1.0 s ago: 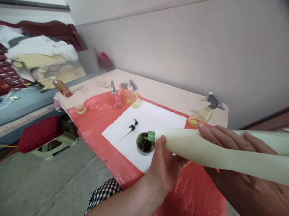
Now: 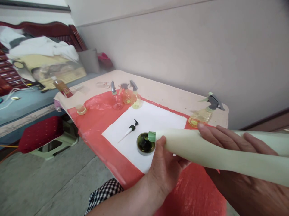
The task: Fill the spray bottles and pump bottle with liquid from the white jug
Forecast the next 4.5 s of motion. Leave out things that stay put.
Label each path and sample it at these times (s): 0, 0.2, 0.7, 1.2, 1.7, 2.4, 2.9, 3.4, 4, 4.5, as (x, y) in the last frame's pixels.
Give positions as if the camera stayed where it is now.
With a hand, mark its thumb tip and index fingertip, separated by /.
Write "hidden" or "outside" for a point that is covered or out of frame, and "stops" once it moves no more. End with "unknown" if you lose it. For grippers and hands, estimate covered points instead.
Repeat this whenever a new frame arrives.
right hand: (210, 151)/(201, 130) (211, 151)/(202, 129) (212, 150)/(204, 129) (213, 152)/(203, 130) (213, 152)/(201, 130) (214, 153)/(200, 130) (212, 151)/(202, 130) (213, 153)/(200, 131) (214, 153)/(201, 132) (216, 154)/(201, 131)

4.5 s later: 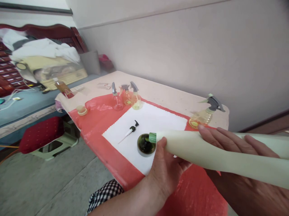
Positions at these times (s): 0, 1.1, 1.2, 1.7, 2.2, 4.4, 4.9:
white detergent jug: (218, 151) (218, 151) (218, 151) (220, 151) (194, 116) (164, 106) (164, 106)
black pump head with tube: (133, 128) (133, 128) (133, 128) (133, 128) (133, 128) (126, 115) (135, 116)
left hand: (163, 137)/(183, 134) (164, 137)/(184, 134) (164, 137)/(183, 134) (166, 138)/(178, 135) (188, 150)/(186, 141) (132, 116)/(130, 116) (140, 121)/(136, 116)
right hand: (217, 155)/(201, 133) (214, 157)/(203, 133) (214, 156)/(204, 133) (210, 152)/(197, 131) (179, 124)/(188, 112) unknown

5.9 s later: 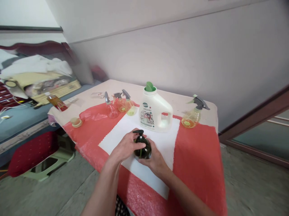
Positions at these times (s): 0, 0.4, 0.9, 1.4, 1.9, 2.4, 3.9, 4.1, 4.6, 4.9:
dark green pump bottle: (143, 150) (149, 148) (150, 138) (158, 143) (161, 145) (160, 146) (158, 150) (156, 148) (153, 147) (160, 152)
black pump head with tube: (140, 137) (134, 127) (128, 123) (136, 126) (140, 127) (138, 127) (141, 127) (139, 127) (139, 126) (158, 135)
left hand: (147, 145)/(144, 137) (140, 130)/(139, 125) (134, 123)/(132, 121) (143, 127)/(140, 124) (147, 130)/(142, 125) (145, 130)/(141, 125) (146, 130)/(143, 126) (145, 129)/(141, 126) (146, 131)/(141, 126) (165, 143)/(157, 129)
right hand: (140, 160)/(145, 139) (153, 147)/(154, 137) (158, 141)/(157, 130) (173, 142)/(160, 137) (174, 145)/(161, 140) (170, 154)/(165, 137) (172, 143)/(152, 144) (170, 154)/(160, 137) (165, 152)/(160, 140) (154, 166)/(163, 139)

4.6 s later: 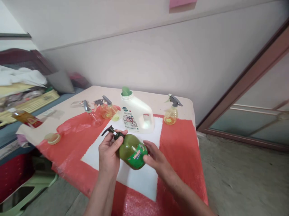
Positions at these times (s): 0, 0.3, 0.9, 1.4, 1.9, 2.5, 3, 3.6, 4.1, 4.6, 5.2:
dark green pump bottle: (133, 152) (141, 155) (190, 126) (185, 123) stops
black pump head with tube: (115, 134) (134, 139) (197, 115) (189, 113) stops
clear pink spray bottle: (94, 118) (94, 118) (94, 118) (94, 118) (94, 118) (92, 118) (110, 128) (148, 147) (137, 160) (136, 158) (134, 159)
grey spray trigger head with tube: (87, 106) (87, 106) (87, 106) (87, 106) (87, 106) (84, 108) (96, 113) (123, 124) (104, 137) stops
left hand: (123, 137)/(119, 132) (142, 146)/(135, 133) (132, 136)/(128, 129) (133, 136)/(131, 132) (129, 134)/(128, 132) (91, 114)/(86, 114) unknown
right hand: (143, 155)/(142, 142) (137, 171)/(144, 141) (179, 128)/(198, 124) (172, 131)/(186, 124) (141, 161)/(141, 153) (137, 161)/(137, 158) (137, 157)/(136, 159) (160, 141)/(143, 142) (149, 150)/(137, 153) (136, 173)/(144, 148) (147, 151)/(138, 151)

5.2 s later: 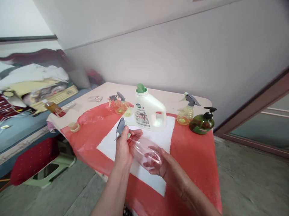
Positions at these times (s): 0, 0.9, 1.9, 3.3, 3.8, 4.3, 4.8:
white detergent jug: (149, 110) (149, 110) (149, 110) (146, 110) (167, 124) (178, 133) (176, 134)
clear pink spray bottle: (146, 153) (146, 155) (153, 144) (132, 143) stops
grey spray trigger head with tube: (121, 128) (118, 128) (116, 129) (81, 130) (75, 132) (83, 131) (87, 129)
left hand: (128, 125)/(131, 134) (128, 127)/(131, 134) (124, 125)/(127, 134) (96, 126)/(98, 130) (96, 127)/(98, 131) (101, 127)/(103, 131) (107, 125)/(108, 128)
right hand: (160, 147)/(150, 146) (162, 145)/(148, 148) (156, 155)/(162, 139) (142, 118)/(151, 110) (154, 130)/(165, 117) (166, 137)/(164, 120) (170, 139)/(161, 122)

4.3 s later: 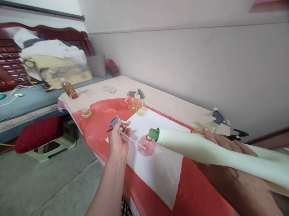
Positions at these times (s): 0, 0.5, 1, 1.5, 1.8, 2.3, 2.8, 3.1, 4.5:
grey spray trigger head with tube: (116, 124) (122, 122) (126, 122) stops
left hand: (122, 121)/(122, 126) (130, 121)/(128, 123) (135, 122)/(134, 124) stops
right hand: (198, 152)/(198, 133) (204, 156)/(196, 134) (206, 154)/(200, 133) (212, 153)/(200, 133) (209, 152)/(201, 132) (208, 152)/(200, 133) (209, 152)/(200, 132) (211, 152)/(201, 133) (212, 153)/(202, 131)

